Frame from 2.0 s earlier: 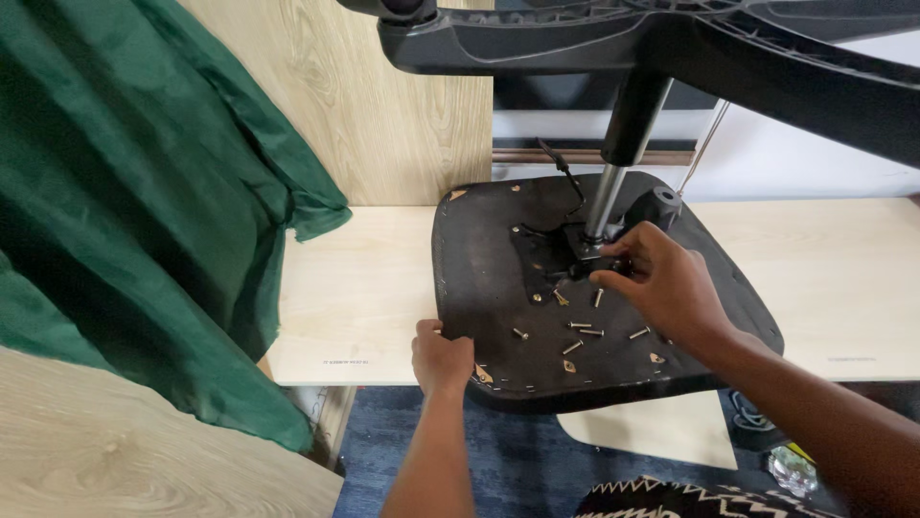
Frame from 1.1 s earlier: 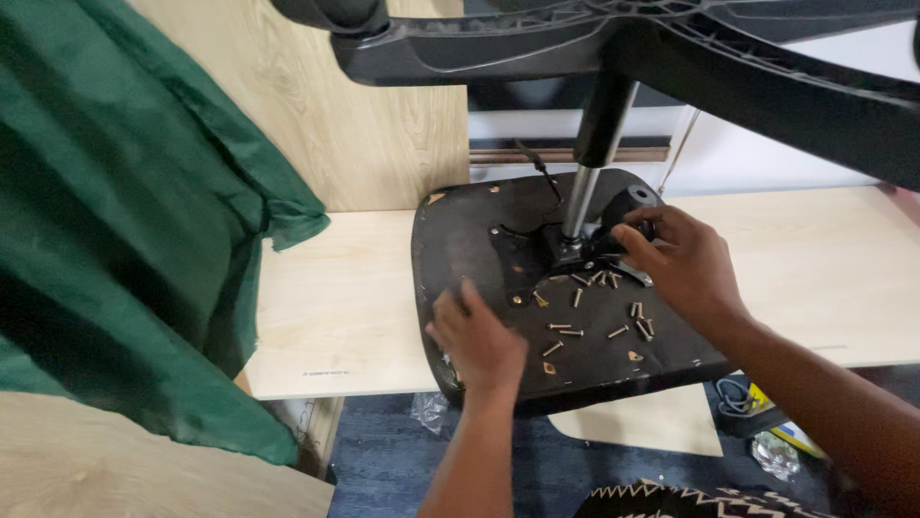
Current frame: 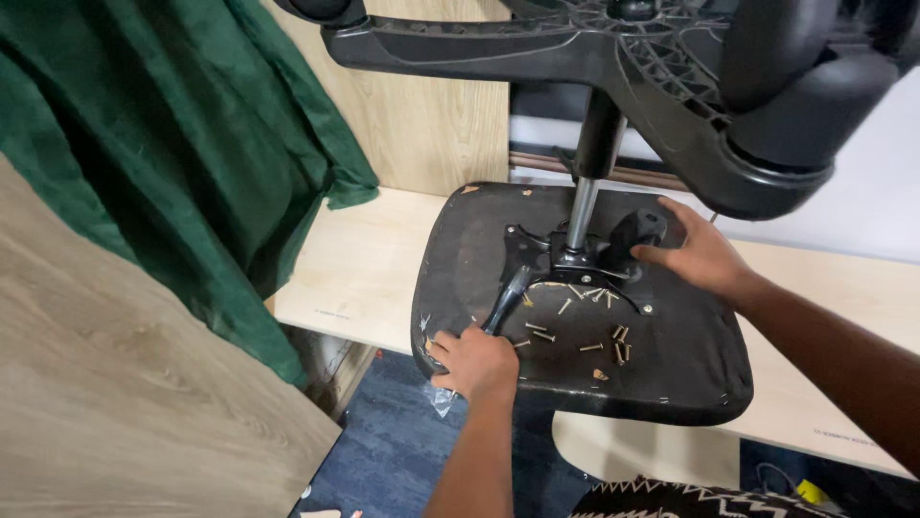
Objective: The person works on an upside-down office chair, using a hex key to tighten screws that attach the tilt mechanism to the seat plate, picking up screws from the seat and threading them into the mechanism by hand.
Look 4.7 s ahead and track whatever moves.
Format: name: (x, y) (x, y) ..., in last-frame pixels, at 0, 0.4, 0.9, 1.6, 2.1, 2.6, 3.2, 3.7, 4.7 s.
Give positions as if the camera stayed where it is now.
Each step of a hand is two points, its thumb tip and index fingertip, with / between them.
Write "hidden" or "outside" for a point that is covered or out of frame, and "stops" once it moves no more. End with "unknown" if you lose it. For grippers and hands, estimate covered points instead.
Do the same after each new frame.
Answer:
black office chair: (576, 240) (577, 241) (585, 232) (615, 230) (629, 242) (647, 250) (670, 236) (665, 237) (673, 233)
black-handled screwdriver: (509, 298) (490, 307) (511, 293) (523, 285) (514, 276) (518, 258) (545, 233) (645, 288) (588, 254)
left hand: (494, 343)/(481, 337) (494, 358)/(459, 340) (505, 342)/(487, 331) (522, 330)/(500, 319) (510, 316)/(493, 304) (518, 293)/(510, 285) (541, 262)/(527, 252) (634, 330)/(600, 299) (587, 275)/(571, 275)
right hand: (632, 254)/(663, 198) (627, 253)/(633, 210) (620, 235)/(644, 198) (658, 252)/(684, 207) (688, 271)/(709, 227) (714, 297)/(734, 257) (735, 305)/(753, 263) (714, 295)/(744, 231) (700, 295)/(727, 251)

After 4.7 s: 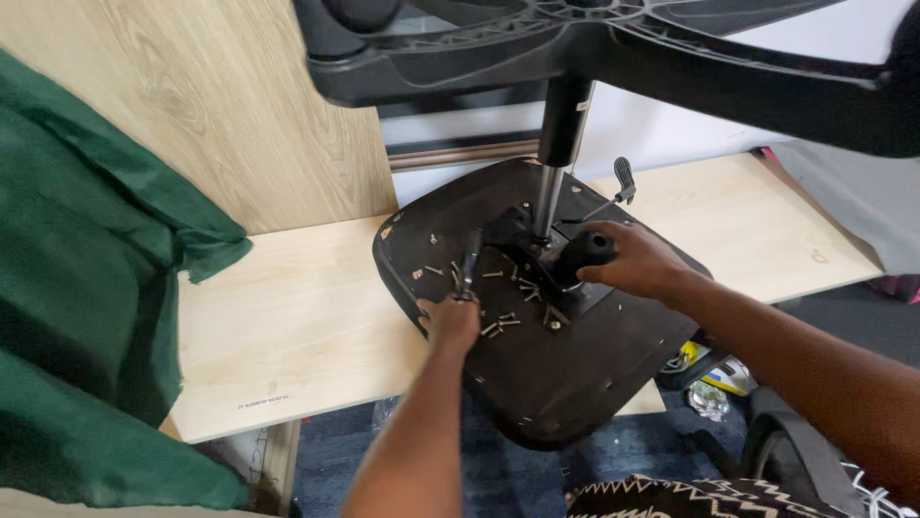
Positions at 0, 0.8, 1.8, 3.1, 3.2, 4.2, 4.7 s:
black office chair: (542, 230) (538, 238) (530, 241) stops
black-handled screwdriver: (469, 265) (509, 316) (434, 288) (439, 301) (439, 300) (462, 287) (506, 248)
left hand: (476, 287)/(460, 290) (521, 350)/(500, 348) (445, 322)/(428, 324) (452, 331)/(424, 326) (452, 332)/(427, 327) (475, 320)/(478, 327) (506, 297)/(512, 285)
right hand: (581, 279)/(587, 229) (565, 269)/(575, 227) (545, 289)/(552, 253) (551, 128)/(548, 128) (555, 133)/(552, 132) (550, 175)/(580, 147) (509, 248)/(514, 244)

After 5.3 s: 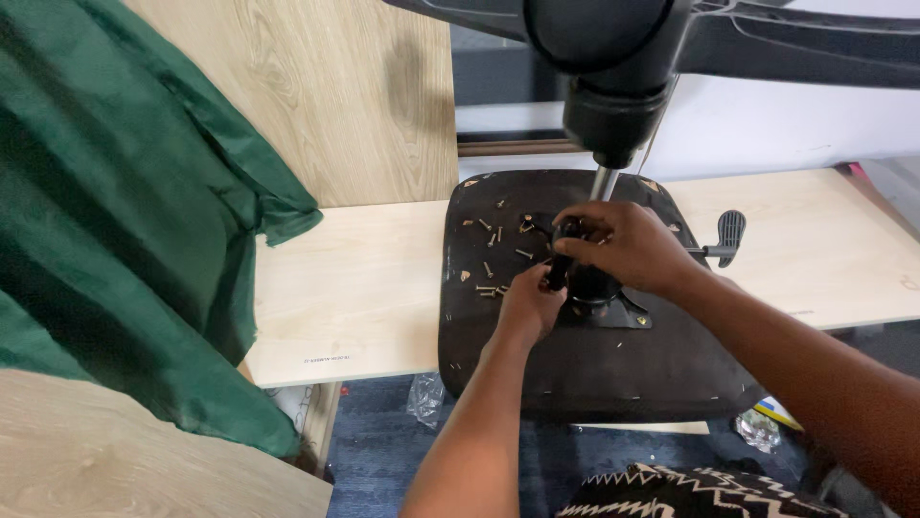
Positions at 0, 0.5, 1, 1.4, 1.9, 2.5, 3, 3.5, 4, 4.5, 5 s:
black-handled screwdriver: (562, 253) (553, 256) (542, 262) (534, 272) (539, 270) (548, 270) (553, 268) (554, 266) (544, 269) stops
left hand: (563, 289)/(559, 278) (556, 291)/(548, 279) (540, 298)/(536, 289) (534, 302)/(530, 288) (533, 307)/(536, 294) (555, 298)/(545, 285) (558, 301)/(541, 290) (559, 301)/(541, 285) (550, 298)/(532, 281) (552, 289)/(541, 271) (554, 294)/(542, 267)
right hand: (561, 248)/(562, 222) (555, 253)/(548, 225) (548, 264)/(531, 244) (541, 275)/(522, 260) (539, 269)/(523, 255) (547, 269)/(535, 247) (557, 266)/(539, 241) (559, 270)/(533, 238) (553, 271)/(526, 240) (548, 265)/(522, 236) (549, 272)/(526, 249)

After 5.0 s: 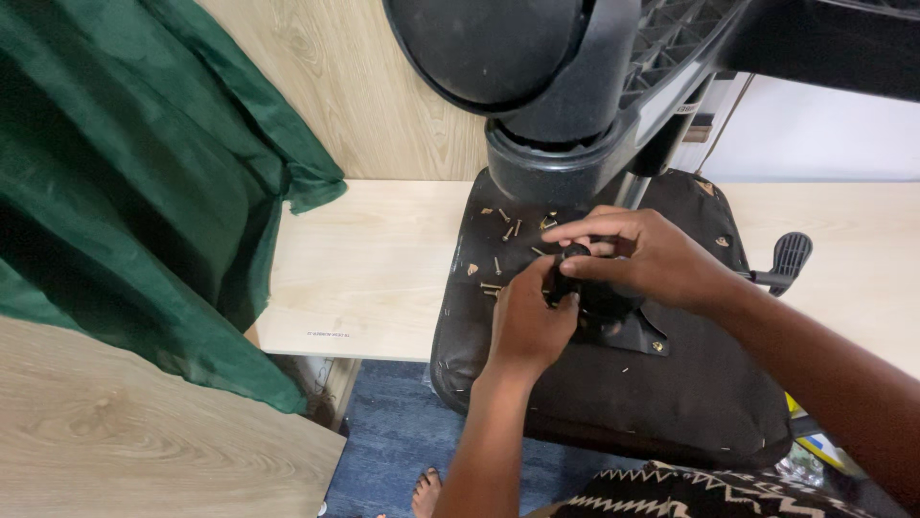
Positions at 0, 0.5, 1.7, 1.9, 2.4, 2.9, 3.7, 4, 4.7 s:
left hand: (574, 292)/(564, 262) (577, 292)/(550, 284) (564, 295)/(556, 280) (566, 297)/(553, 276) (570, 299)/(552, 285) (569, 298)/(557, 289) (568, 293)/(560, 276) (564, 293)/(558, 276) (568, 309)/(553, 297)
right hand: (569, 269)/(548, 242) (566, 273)/(552, 248) (567, 266)/(550, 241) (567, 264)/(544, 243) (566, 262)/(551, 242) (568, 265)/(546, 233) (565, 273)/(540, 247) (574, 272)/(548, 248) (565, 283)/(544, 261)

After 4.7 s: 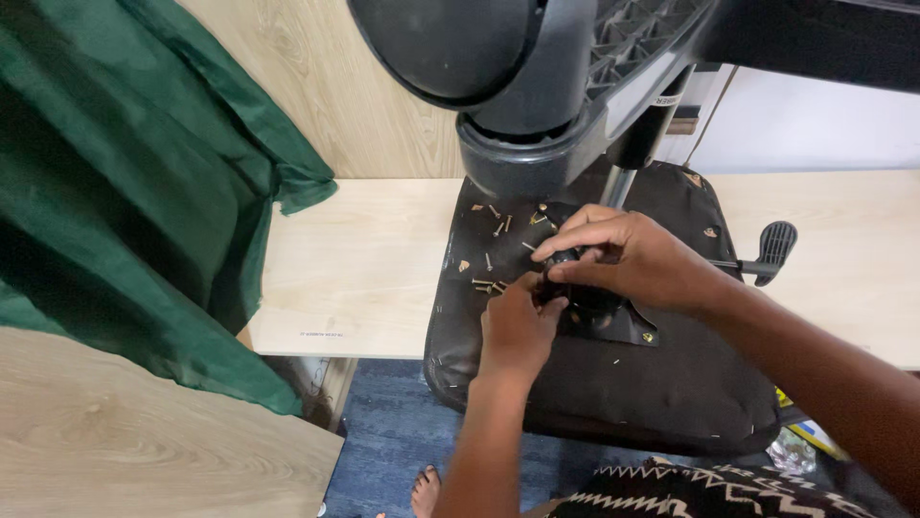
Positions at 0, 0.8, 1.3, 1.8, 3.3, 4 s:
black-handled screwdriver: (558, 270) (553, 261) (547, 256) (535, 252) (551, 258) (543, 257)
left hand: (563, 302)/(548, 290) (553, 285)/(547, 288) (557, 278)/(546, 268) (546, 245)/(543, 227) (562, 258)/(554, 240) (549, 258)/(541, 235)
right hand: (559, 276)/(539, 255) (565, 264)/(534, 239) (558, 261)/(533, 232) (553, 265)/(538, 223) (557, 295)/(546, 275) (549, 293)/(535, 250)

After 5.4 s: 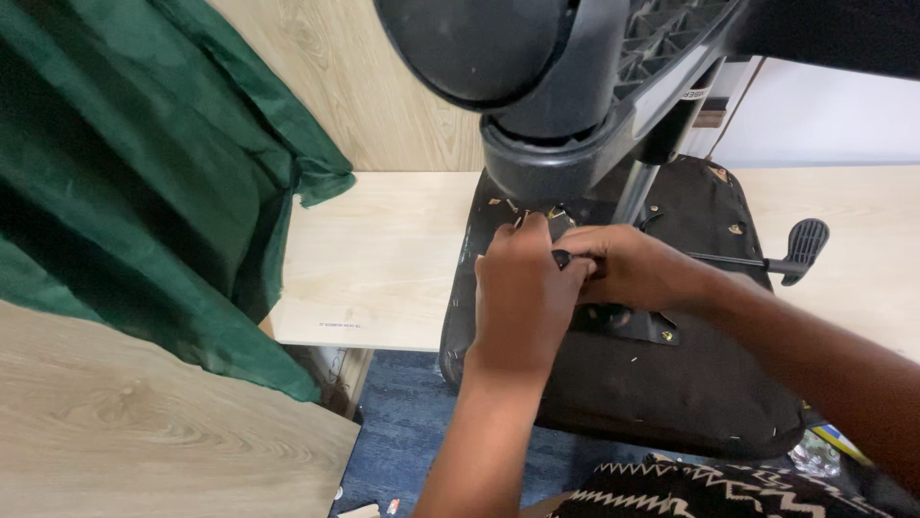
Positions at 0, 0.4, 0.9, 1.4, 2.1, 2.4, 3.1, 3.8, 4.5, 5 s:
black-handled screwdriver: (561, 260) (554, 244) (571, 246) (571, 252) (566, 259) (569, 256) (564, 265) (569, 265) (572, 262) (588, 254)
left hand: (584, 264)/(549, 241) (576, 243)/(542, 228) (573, 236)/(566, 213) (562, 292)/(554, 255) (572, 287)/(558, 276) (576, 287)/(566, 271) (571, 293)/(563, 271) (577, 296)/(565, 278) (577, 293)/(568, 281) (575, 288)/(566, 260)
right hand: (567, 304)/(542, 279) (558, 283)/(541, 249) (579, 280)/(567, 256) (577, 272)/(559, 230) (570, 269)/(545, 238) (566, 267)/(550, 234) (571, 276)/(545, 241) (572, 273)/(549, 244) (581, 268)/(557, 241) (592, 258)/(566, 229)

